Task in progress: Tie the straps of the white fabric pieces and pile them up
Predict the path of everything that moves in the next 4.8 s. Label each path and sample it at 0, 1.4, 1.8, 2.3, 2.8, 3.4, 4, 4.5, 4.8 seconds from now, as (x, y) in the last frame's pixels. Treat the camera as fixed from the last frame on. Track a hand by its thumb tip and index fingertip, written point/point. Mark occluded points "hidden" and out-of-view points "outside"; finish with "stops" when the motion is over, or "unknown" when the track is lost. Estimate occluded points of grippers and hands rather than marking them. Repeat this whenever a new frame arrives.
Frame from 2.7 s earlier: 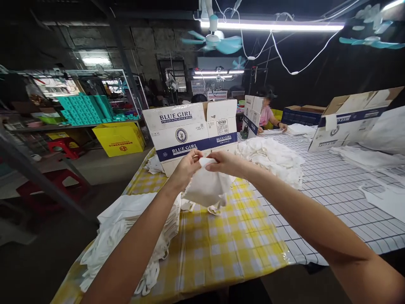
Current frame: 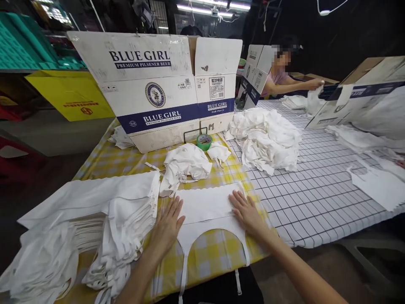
white strapped fabric piece: (210, 209) (207, 210) (206, 209) (211, 205) (215, 203) (214, 203) (213, 202) stops
left hand: (184, 216)/(185, 201) (167, 203)/(169, 206) (172, 201)/(171, 204) (180, 198)/(178, 190) (193, 204)/(195, 190) (180, 201)/(174, 201) (177, 202)/(180, 193) (177, 200)/(181, 189) (199, 206)/(200, 192)
right hand: (236, 206)/(233, 194) (242, 185)/(241, 188) (239, 185)/(239, 187) (244, 181)/(243, 179) (237, 186)/(236, 176) (248, 184)/(247, 185) (240, 180)/(240, 177) (240, 178)/(238, 172) (234, 190)/(233, 179)

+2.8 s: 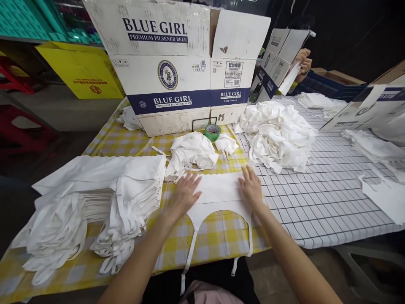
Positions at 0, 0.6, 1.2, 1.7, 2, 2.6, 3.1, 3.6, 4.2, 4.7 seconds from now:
left hand: (197, 191)/(199, 179) (184, 187)/(178, 186) (181, 187)/(184, 180) (181, 186)/(186, 176) (202, 194)/(204, 180) (236, 203)/(241, 187) (239, 207)/(242, 191) (252, 217)/(255, 200) (319, 271)/(321, 255) (291, 232)/(292, 243)
right hand: (242, 179)/(242, 169) (253, 179)/(252, 180) (245, 174)/(246, 171) (245, 171)/(244, 165) (239, 182)/(238, 172) (254, 254)/(249, 251) (278, 293)/(275, 282) outside (334, 263)/(333, 272) (288, 227)/(277, 221)

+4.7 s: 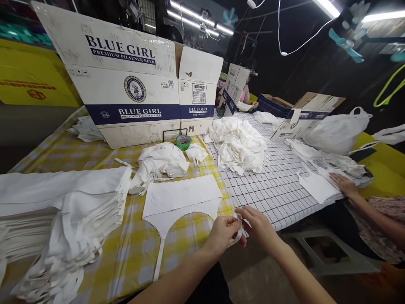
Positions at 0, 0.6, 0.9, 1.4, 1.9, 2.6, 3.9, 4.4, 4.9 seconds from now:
white strapped fabric piece: (182, 198) (179, 197) (178, 197) (177, 197) (177, 199) (177, 199) (183, 202) (180, 206) (181, 205)
left hand: (243, 219)/(245, 229) (202, 202)/(203, 202) (201, 199)/(203, 201) (201, 198)/(203, 199) (201, 198)/(203, 200) (202, 200)/(202, 200) (164, 223)/(172, 208) (167, 236)/(178, 219) (183, 286)/(194, 269)
right hand: (245, 218)/(237, 214) (214, 196)/(214, 200) (210, 198)/(208, 200) (211, 197)/(206, 199) (209, 198)/(203, 199) (207, 200)/(204, 198) outside outside (193, 277)/(194, 285)

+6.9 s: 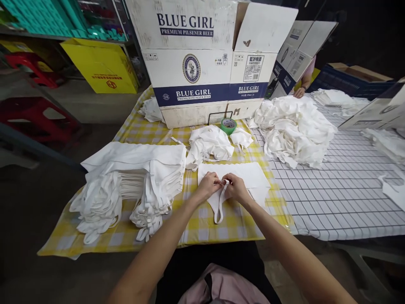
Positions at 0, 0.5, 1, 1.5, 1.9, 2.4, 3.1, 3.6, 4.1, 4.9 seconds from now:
white strapped fabric piece: (235, 177) (234, 181) (233, 178) (233, 178) (233, 178) (233, 181) (234, 179) (230, 176) (229, 180) (227, 179)
left hand: (224, 184)/(223, 187) (224, 183)/(222, 188) (222, 183)/(220, 187) (221, 184)/(220, 186) (220, 184)/(220, 186) (212, 184)/(220, 179) (207, 176)/(210, 167) (210, 182)/(212, 169) (220, 177)/(221, 165) (200, 171)/(199, 170)
right hand: (231, 186)/(223, 183) (229, 186)/(221, 182) (227, 186)/(221, 183) (227, 186)/(222, 186) (228, 187)/(223, 188) (226, 191)/(221, 183) (243, 244)/(235, 232) (255, 174)/(252, 164) (244, 173)/(241, 164) (257, 164)/(259, 166)

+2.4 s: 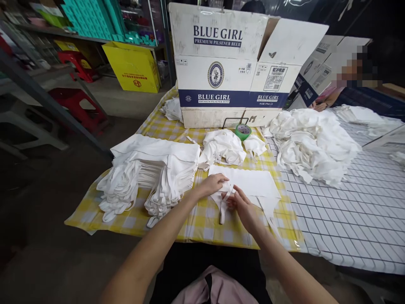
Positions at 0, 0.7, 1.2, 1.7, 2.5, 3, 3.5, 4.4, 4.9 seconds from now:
white strapped fabric piece: (244, 185) (243, 184) (239, 180) (237, 184) (235, 183) (254, 187) (131, 193) (160, 151) (154, 145)
left hand: (222, 185)/(231, 181) (218, 177)/(222, 168) (220, 182)/(223, 170) (231, 180)/(232, 168) (212, 171)/(211, 170) (221, 174)/(219, 171) unknown
right hand: (237, 193)/(232, 185) (249, 249)/(242, 234) (266, 182)/(264, 172) (255, 180)/(253, 170) (270, 172)/(272, 175) (297, 178)/(287, 179) (249, 172)/(251, 177) (206, 144)/(205, 142) (243, 151)/(240, 151)

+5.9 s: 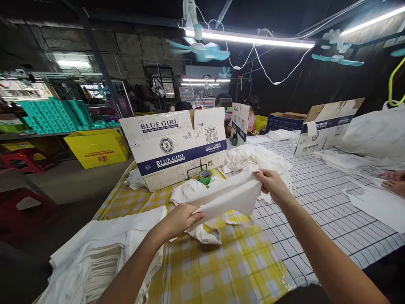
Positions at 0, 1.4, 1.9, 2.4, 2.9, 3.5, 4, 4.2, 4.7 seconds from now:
white strapped fabric piece: (229, 199) (240, 221) (273, 222) (230, 232) (222, 232) (233, 183) (211, 181) (194, 212) (196, 220)
left hand: (203, 215)/(200, 221) (238, 234)/(229, 212) (200, 228)/(205, 220) (242, 266)/(246, 247) (202, 228)/(196, 229) (172, 183)/(168, 190) (136, 175)/(145, 182) (200, 168)/(194, 177) (196, 174)/(193, 174)
right hand: (254, 174)/(253, 180) (240, 200)/(238, 205) (286, 173)/(282, 172) (240, 209)/(238, 206) (237, 212)/(235, 214) (284, 141)/(277, 155) (246, 147)/(248, 154) (222, 163)/(210, 152) (191, 192)/(182, 175)

